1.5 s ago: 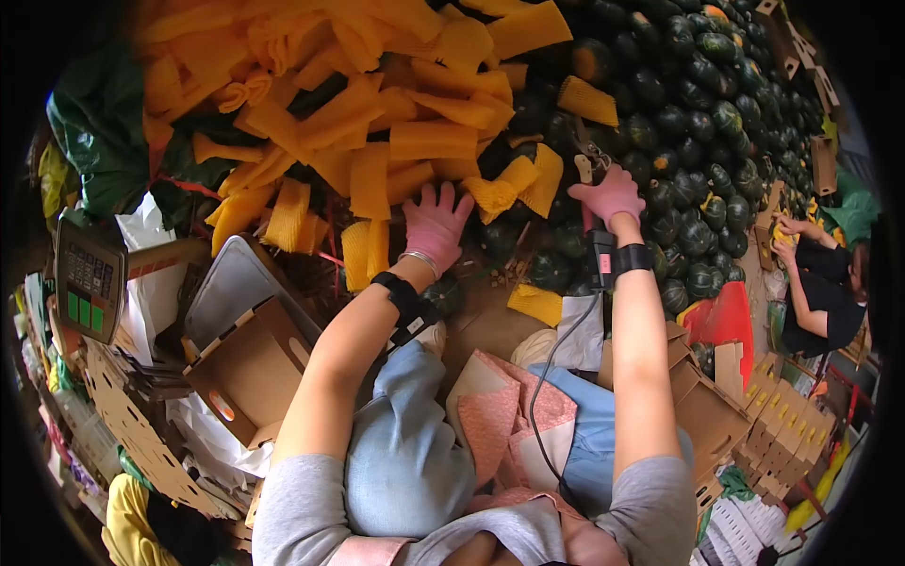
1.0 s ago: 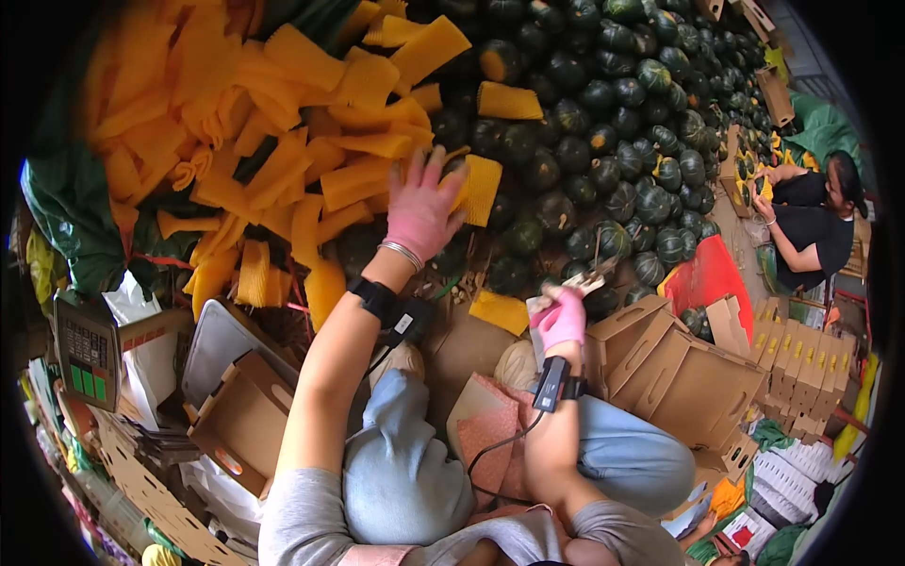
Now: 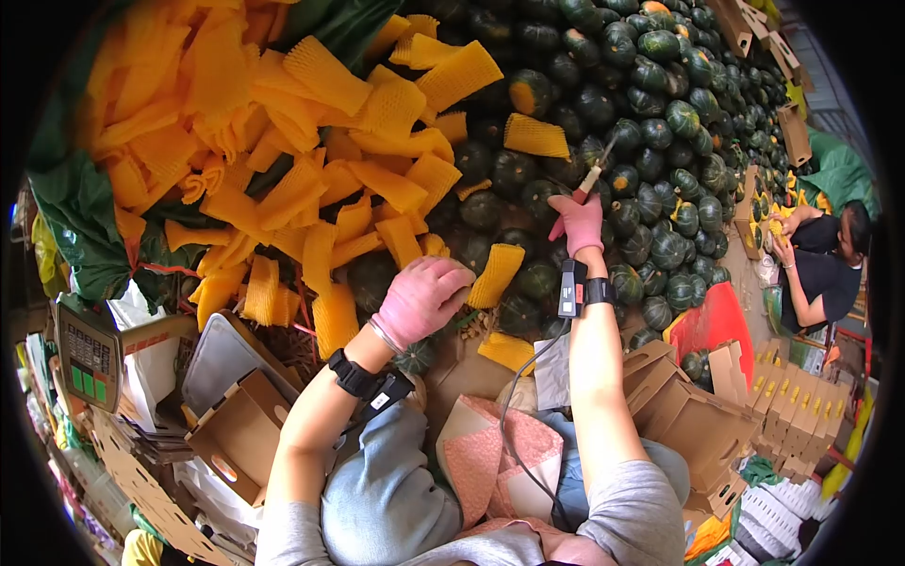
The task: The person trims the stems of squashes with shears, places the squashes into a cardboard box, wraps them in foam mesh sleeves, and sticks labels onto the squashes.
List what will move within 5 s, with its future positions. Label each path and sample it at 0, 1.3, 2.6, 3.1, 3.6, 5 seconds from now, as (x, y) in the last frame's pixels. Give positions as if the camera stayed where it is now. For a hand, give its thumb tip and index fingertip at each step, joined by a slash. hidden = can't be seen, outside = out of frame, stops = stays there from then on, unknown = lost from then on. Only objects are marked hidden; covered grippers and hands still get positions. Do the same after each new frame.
pruning shears: (591, 177) (474, 130) (585, 227) (643, 248) (570, 236) (450, 271)
small green squash: hidden (244, 417) (253, 445) stops
left hand: (464, 294)/(469, 279) (235, 415)/(229, 399) (233, 431)/(205, 410) (258, 410)/(249, 389) (332, 374)/(328, 349) (234, 399)/(208, 340)
right hand: (553, 196)/(571, 193) (458, 164)/(487, 150) (562, 253)/(591, 246) (609, 265)/(620, 273) (539, 265)/(559, 252) (449, 286)/(459, 275)

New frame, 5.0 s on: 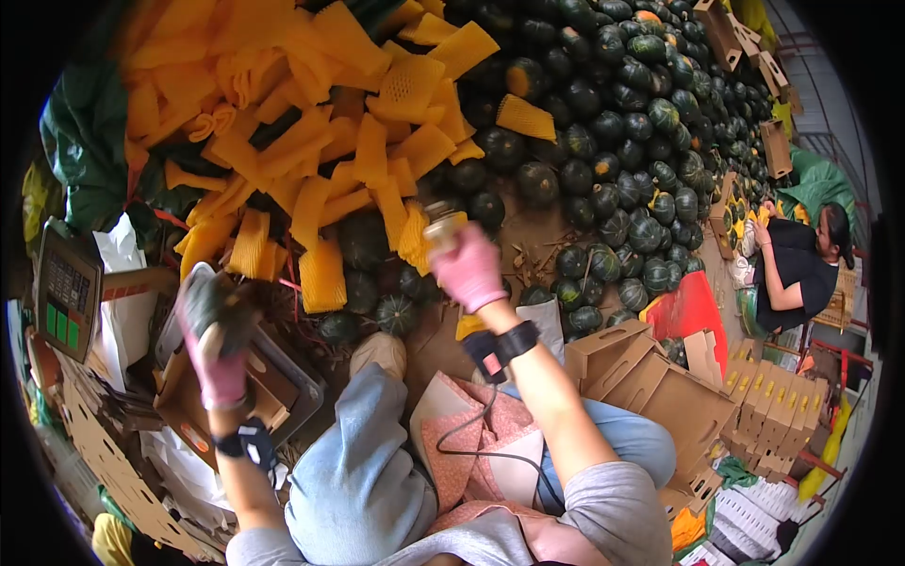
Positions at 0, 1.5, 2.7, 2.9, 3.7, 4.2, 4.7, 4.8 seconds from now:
pruning shears: (441, 226) (387, 294) (490, 245) (548, 243) (584, 152) (567, 169) (416, 269) (460, 267)
striped green squash: (215, 311) (182, 395) stops
large grey-green squash: hidden (281, 325) (234, 389) stops
round green squash: hidden hidden (377, 319) hidden hidden hidden (248, 358) (194, 384)
left hand: (216, 330)/(195, 274) (269, 376)/(253, 265) (289, 336)/(288, 299) (393, 320)/(408, 294) (427, 290)/(440, 263) (408, 277)/(399, 275) (283, 370)/(262, 311) (212, 389)/(186, 353)
right hand: (440, 240)/(450, 232) (394, 325)/(390, 282) (463, 273)/(465, 257) (510, 257)/(516, 252) (579, 174)/(595, 166) (552, 196)/(569, 177) (394, 332)/(382, 269) (431, 319)/(426, 264)

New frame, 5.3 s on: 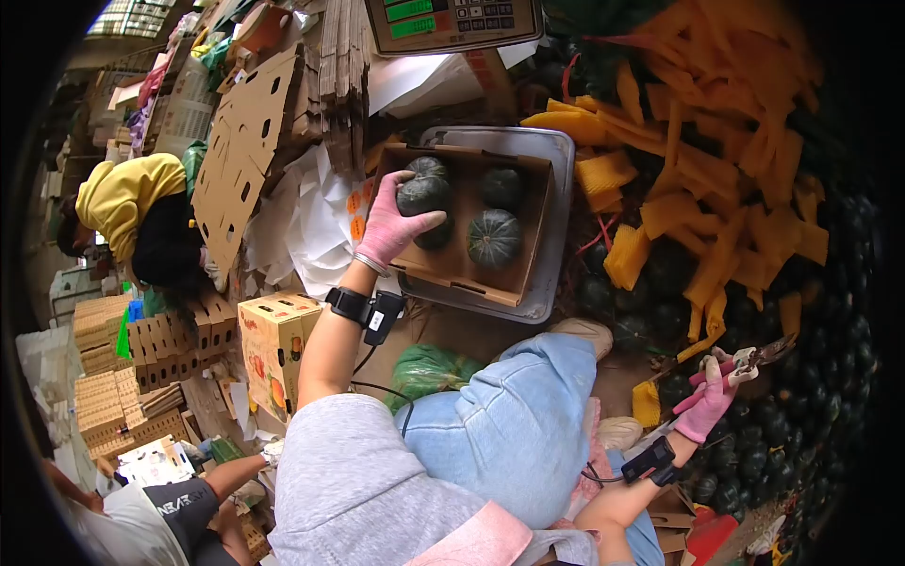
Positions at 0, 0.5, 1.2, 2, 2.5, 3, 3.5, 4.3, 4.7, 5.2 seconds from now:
pruning shears: (741, 365) (740, 365) (732, 361) (730, 360) (735, 362) (755, 397) (813, 375) (810, 357) (813, 408) (791, 470)
round green squash: (423, 198) (393, 205) (399, 241) (405, 232) (401, 226) (445, 235) (448, 252) stops
yellow foam mesh sleeve: (790, 318) (790, 318) (790, 318) (790, 318) (790, 318) (790, 318) (790, 318) (775, 331) (717, 421) (717, 421)
left hand: (444, 216)/(416, 173) (416, 213)/(380, 187) (380, 220)/(383, 210) (410, 248)/(396, 212) (384, 223)/(406, 203) (447, 251)/(452, 217) (437, 224)/(438, 196) (502, 173)/(508, 139) (624, 205)/(627, 181) (638, 213)/(643, 189)
right hand: (713, 360)/(725, 347) (710, 362)/(722, 352) (707, 357)/(713, 351) (702, 363)/(714, 358) (707, 361)/(719, 367) (740, 381)/(740, 394) (812, 347)/(804, 356) (794, 340)/(800, 353) (806, 391)/(800, 406) (780, 461)/(785, 479)

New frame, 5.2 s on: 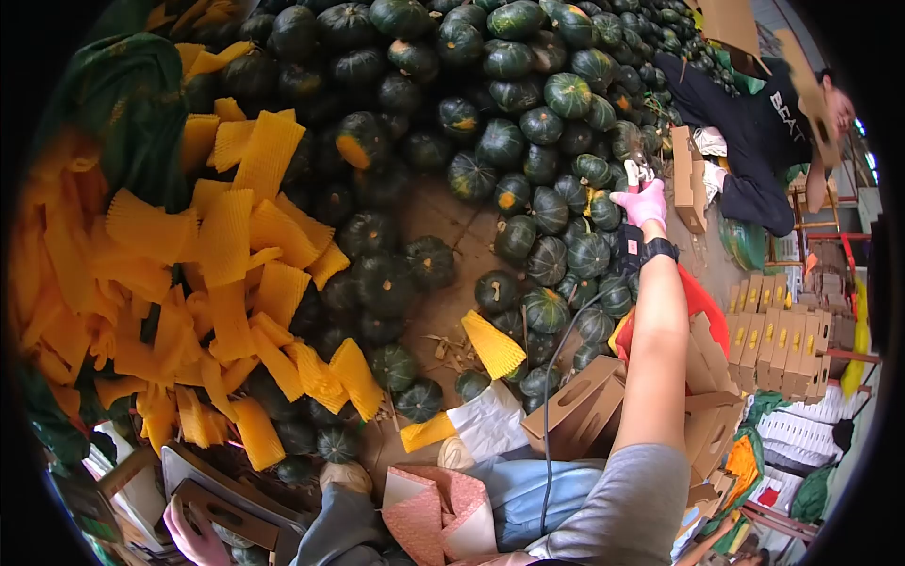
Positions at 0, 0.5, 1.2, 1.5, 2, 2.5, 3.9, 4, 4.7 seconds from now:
pruning shears: (636, 173) (630, 199) outside outside outside (233, 551) hidden hidden (359, 526)
green squash with yellow spot: hidden hidden (279, 496) outside outside (195, 556) outside outside outside
left hand: (190, 505)/(174, 491) (200, 509)/(189, 495) outside/(231, 524) outside outside (187, 563)/(182, 547) outside outside/(199, 563) outside
right hand: (613, 195)/(644, 182) (598, 215)/(609, 218) (296, 533)/(256, 491) outside/(270, 561) (312, 538)/(308, 524) (263, 528)/(251, 511) (409, 393)/(418, 405) (419, 384)/(439, 389) (291, 478)/(274, 454)

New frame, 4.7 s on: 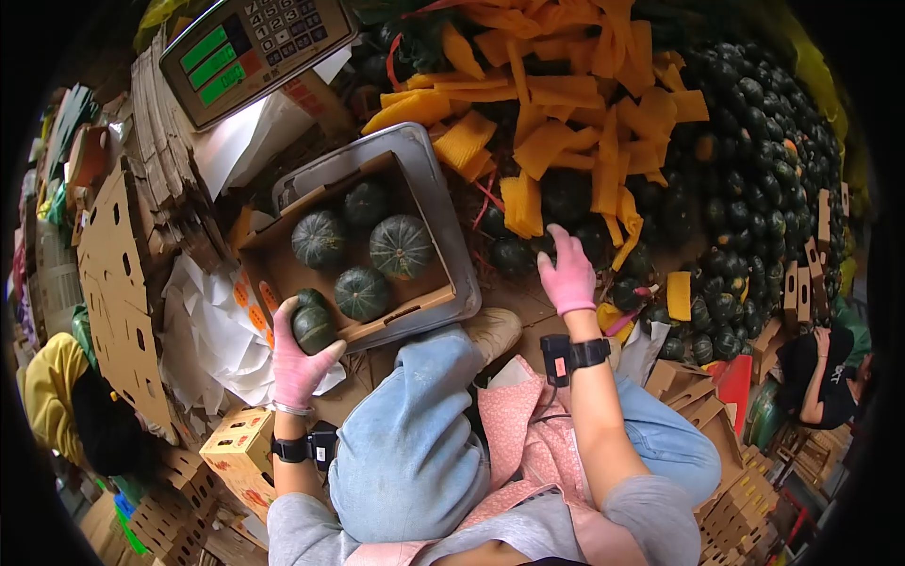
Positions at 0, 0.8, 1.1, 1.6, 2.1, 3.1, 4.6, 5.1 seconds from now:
open cardboard box: (353, 259) (353, 259) (372, 231) (374, 217) stops
round green squash: (362, 293) (362, 293) (362, 293) (362, 293) (362, 293) (362, 293) (357, 196) (380, 252)
green squash with yellow spot: (312, 324) (320, 274) stops
yellow foam mesh sleeve: hidden (511, 242) (478, 236) (460, 228) (430, 295) (374, 306) (351, 226) (379, 274)
left hand: (339, 345)/(299, 300) (432, 307)/(430, 299) (488, 281)/(477, 254) (458, 269)/(452, 246) (426, 310)/(434, 290) (371, 290)/(391, 296) (351, 203)/(329, 168) (355, 285)/(354, 228)
right hand: (540, 254)/(555, 226) (534, 251)/(542, 251) (499, 258)/(510, 256) (458, 258)/(493, 226) (447, 296)/(436, 279) (458, 269)/(428, 273) (391, 184)/(378, 162) (423, 257)/(415, 209)

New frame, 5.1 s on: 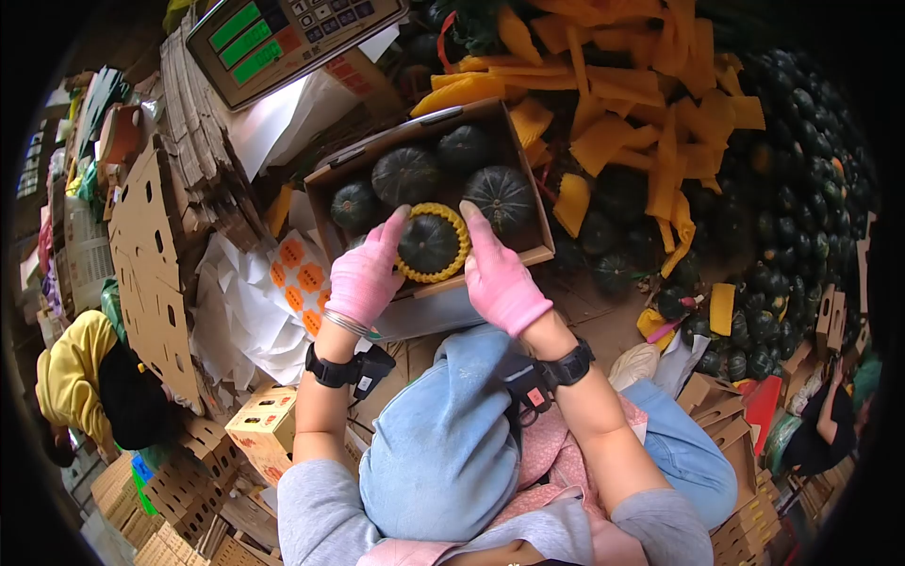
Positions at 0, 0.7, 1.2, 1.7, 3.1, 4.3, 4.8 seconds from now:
large grey-green squash: (499, 200) (499, 200) (499, 200) (499, 200) (449, 205) (408, 251) (370, 250)
yellow foam mesh sleeve: (430, 272) (440, 247) (449, 227) stops
yellow foam mesh sleeve: (571, 204) (569, 221) (519, 254) (512, 301) (454, 261) (434, 245) (373, 249)
left hand: (400, 275)/(402, 216) (455, 265)/(476, 209) (513, 300)/(510, 272) (473, 304)/(491, 282) (427, 222)/(422, 205) (387, 236)/(383, 208) (372, 259)/(405, 218)
right hand: (474, 252)/(469, 201) (580, 246)/(589, 252) (525, 284)/(551, 248) (539, 314)/(524, 282) (483, 239)/(486, 231) (459, 253)/(454, 234) (461, 282)/(444, 273)

